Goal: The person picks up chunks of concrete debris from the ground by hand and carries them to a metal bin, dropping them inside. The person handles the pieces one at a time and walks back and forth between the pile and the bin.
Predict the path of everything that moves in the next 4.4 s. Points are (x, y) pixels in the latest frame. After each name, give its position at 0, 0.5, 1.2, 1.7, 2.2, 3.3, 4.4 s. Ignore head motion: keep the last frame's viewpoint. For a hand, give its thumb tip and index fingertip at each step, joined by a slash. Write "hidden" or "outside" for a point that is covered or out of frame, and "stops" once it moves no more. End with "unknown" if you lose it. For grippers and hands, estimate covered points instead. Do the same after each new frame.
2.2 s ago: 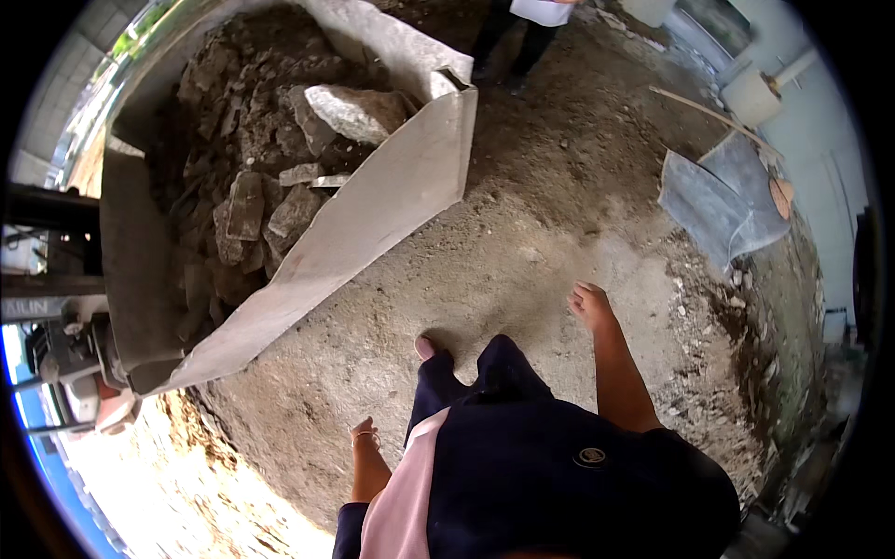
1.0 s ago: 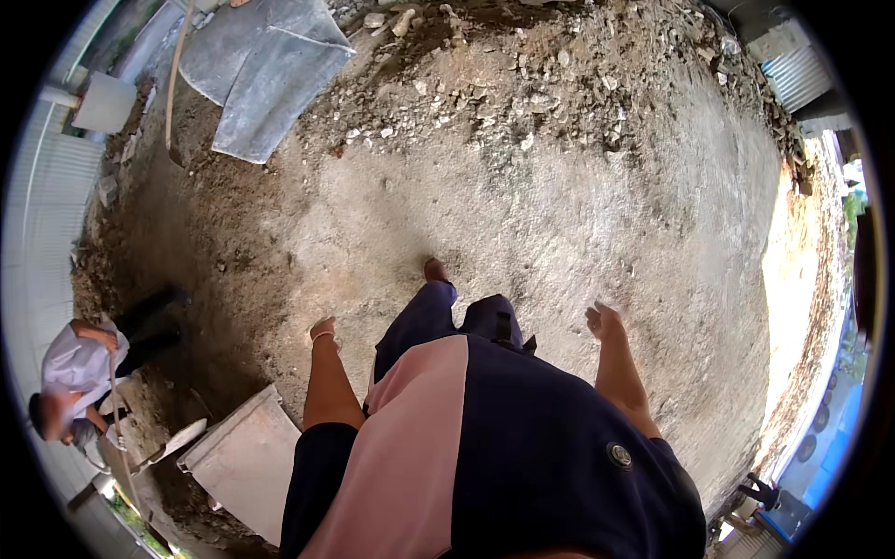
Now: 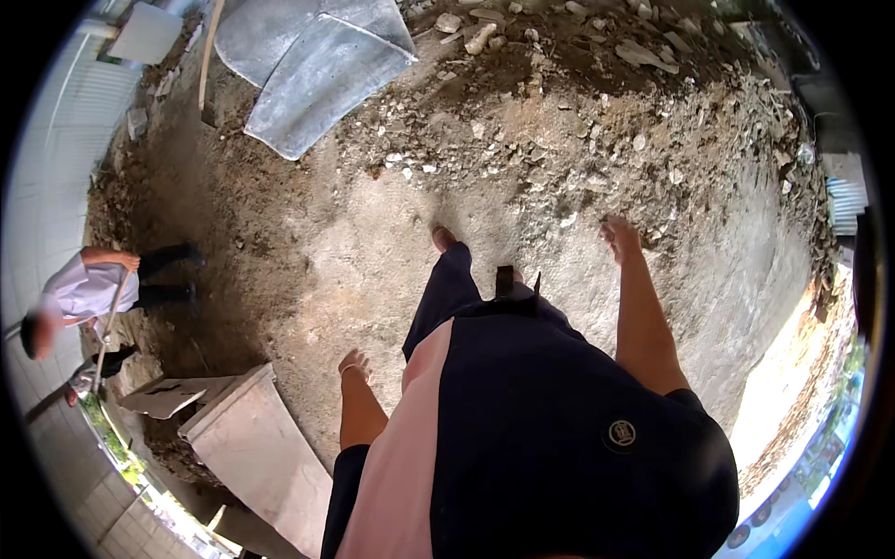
small squarish concrete chunk: (447, 22) (447, 22) (447, 22) (447, 22) (447, 22) (447, 18) (394, 49)
left hand: (352, 346)/(357, 347) (333, 230)/(330, 224) (328, 202)/(325, 206) (321, 45)/(321, 44) (397, 7)/(401, 10) (425, 25)/(422, 40) (388, 42)/(386, 50)
right hand: (608, 217)/(607, 222) (588, 193)/(586, 197) (562, 114)/(562, 118) (518, 57)/(521, 64) (495, 37)/(503, 38) (443, 27)/(461, 20) (473, 34)/(489, 34)

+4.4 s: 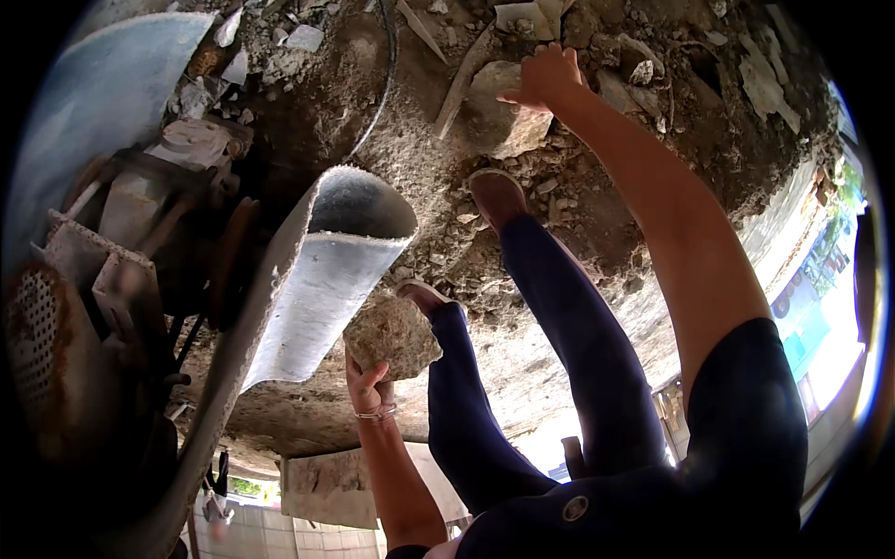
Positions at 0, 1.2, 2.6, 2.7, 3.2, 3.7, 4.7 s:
small squarish concrete chunk: (392, 335) (447, 151) (421, 224) (422, 260) (477, 490) outside (457, 533)
large wedge-shaped concrete chunk: (506, 109) (496, 126) (481, 184) (486, 221) (551, 441) (537, 541) (458, 533)
left hand: (385, 368)/(365, 328) (465, 167)/(424, 152) (447, 240)/(401, 223) (453, 278)/(406, 258) (503, 487)/(457, 467) outside/(464, 558) (460, 530)/(449, 529)
right hand: (503, 95)/(537, 70) (501, 161)/(533, 118) (504, 144)/(499, 138) (510, 181)/(504, 167) (594, 467)/(603, 426) outside/(566, 551) (459, 546)/(452, 539)

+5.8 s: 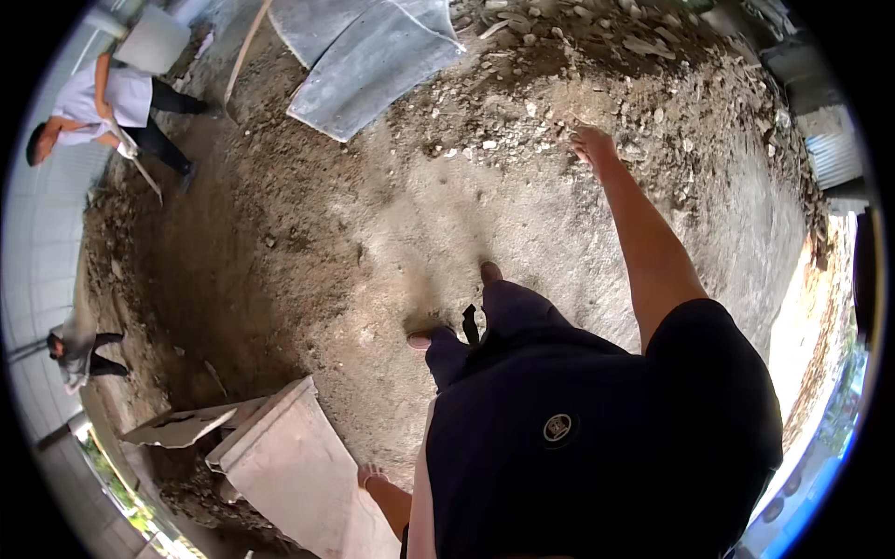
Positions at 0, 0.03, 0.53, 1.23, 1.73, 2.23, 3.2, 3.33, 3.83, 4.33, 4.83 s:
flat angular concrete slab: hidden hidden hidden hidden hidden hidden (586, 129) (586, 130) (588, 116) (618, 130) (611, 132)
left hand: (367, 467)/(373, 463) (351, 457)/(356, 453) (345, 278)/(348, 279) (403, 167)/(399, 167) (468, 170)/(459, 170) (567, 117)/(558, 115) (612, 146)/(606, 146) (610, 143)/(604, 144) (606, 137)/(601, 140) (616, 122)/(611, 128) (612, 131)/(606, 132)
right hand: (573, 126)/(572, 125) (589, 150)/(587, 151) (609, 282)/(607, 285) (621, 309)/(618, 311) (677, 211)/(672, 211) (672, 168)/(669, 171) (594, 128)/(593, 135) (595, 127)/(593, 137) (594, 121)/(596, 124) (629, 138)/(627, 143) (603, 109)/(602, 104)

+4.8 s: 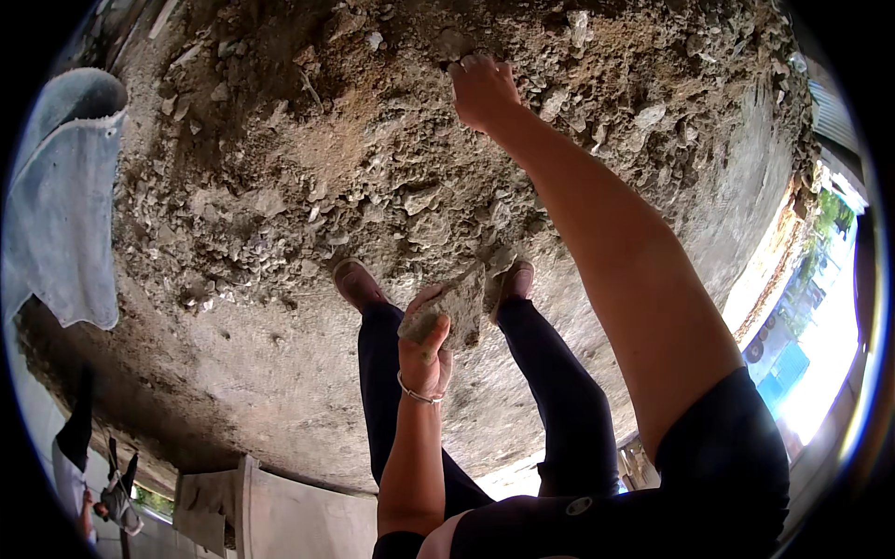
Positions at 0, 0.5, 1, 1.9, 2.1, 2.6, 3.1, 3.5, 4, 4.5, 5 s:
flat angular concrete slab: (447, 307) (440, 305) (448, 305) (437, 318) (441, 318) (458, 310) (458, 307) (443, 303) (375, 416) outside hidden
thick dirt-covered concrete chunk: (512, 87) (497, 88) (519, 99) (484, 103) (483, 121) (519, 197) (530, 319) (508, 320) (383, 541) hidden outside
small oblong concrete piece: (550, 201) (550, 201) (550, 201) (550, 201) (550, 201) (550, 201) (550, 201) (544, 200) (655, 297) (615, 439) outside
left hand: (448, 319)/(435, 292) (439, 320)/(427, 290) (444, 317)/(433, 287) (444, 324)/(429, 297) (452, 326)/(436, 299) (471, 325)/(454, 290) (491, 342)/(468, 277) (482, 351)/(453, 278) (403, 441)/(409, 374) outside outside
right hand: (462, 102)/(463, 76) (515, 116)/(529, 104) (495, 128)/(526, 101) (488, 118)/(524, 75) (497, 128)/(521, 85) (545, 180)/(541, 149) (526, 330)/(531, 285) (567, 186)/(552, 204) (666, 289)/(649, 288) (616, 446)/(618, 415) outside

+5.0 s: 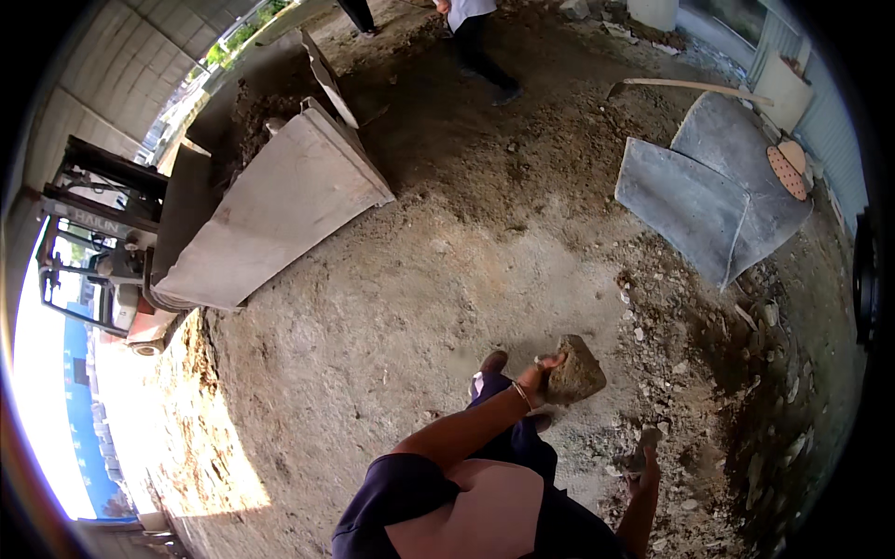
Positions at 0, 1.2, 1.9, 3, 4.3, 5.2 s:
left hand: (559, 356)/(576, 359) (371, 296)/(374, 290) (550, 336)/(550, 329) (604, 410)/(602, 398) (640, 299)/(635, 293) (729, 242)/(724, 241)
right hand: (648, 448)/(641, 448) (523, 422)/(532, 424) (457, 529)/(451, 527) outside (653, 497)/(650, 497) (807, 390)/(802, 391)

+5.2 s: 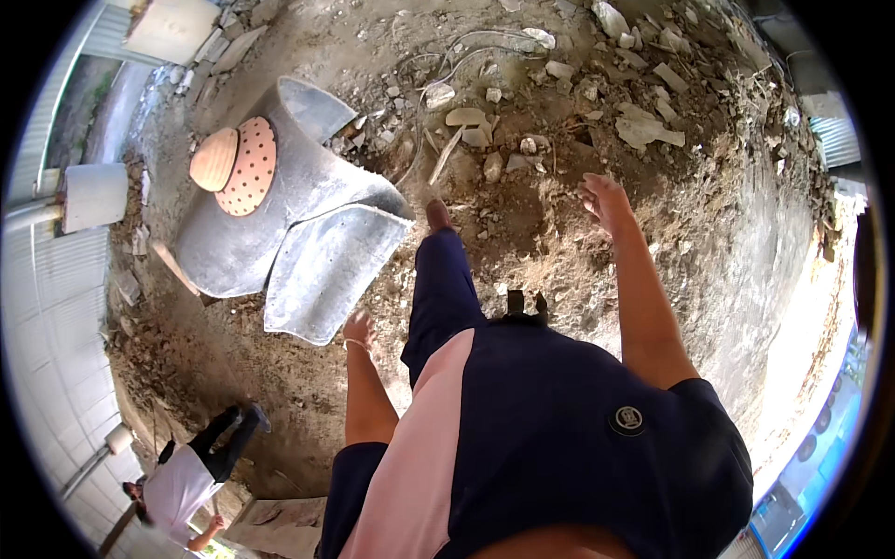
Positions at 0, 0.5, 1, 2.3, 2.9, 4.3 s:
left hand: (366, 313)/(365, 308) (311, 148)/(307, 144) outside outside outside outside
right hand: (592, 180)/(588, 179) (589, 253)/(588, 255) (558, 128)/(558, 129) (598, 82)/(595, 78) (667, 29)/(667, 33) (622, 25)/(624, 24)

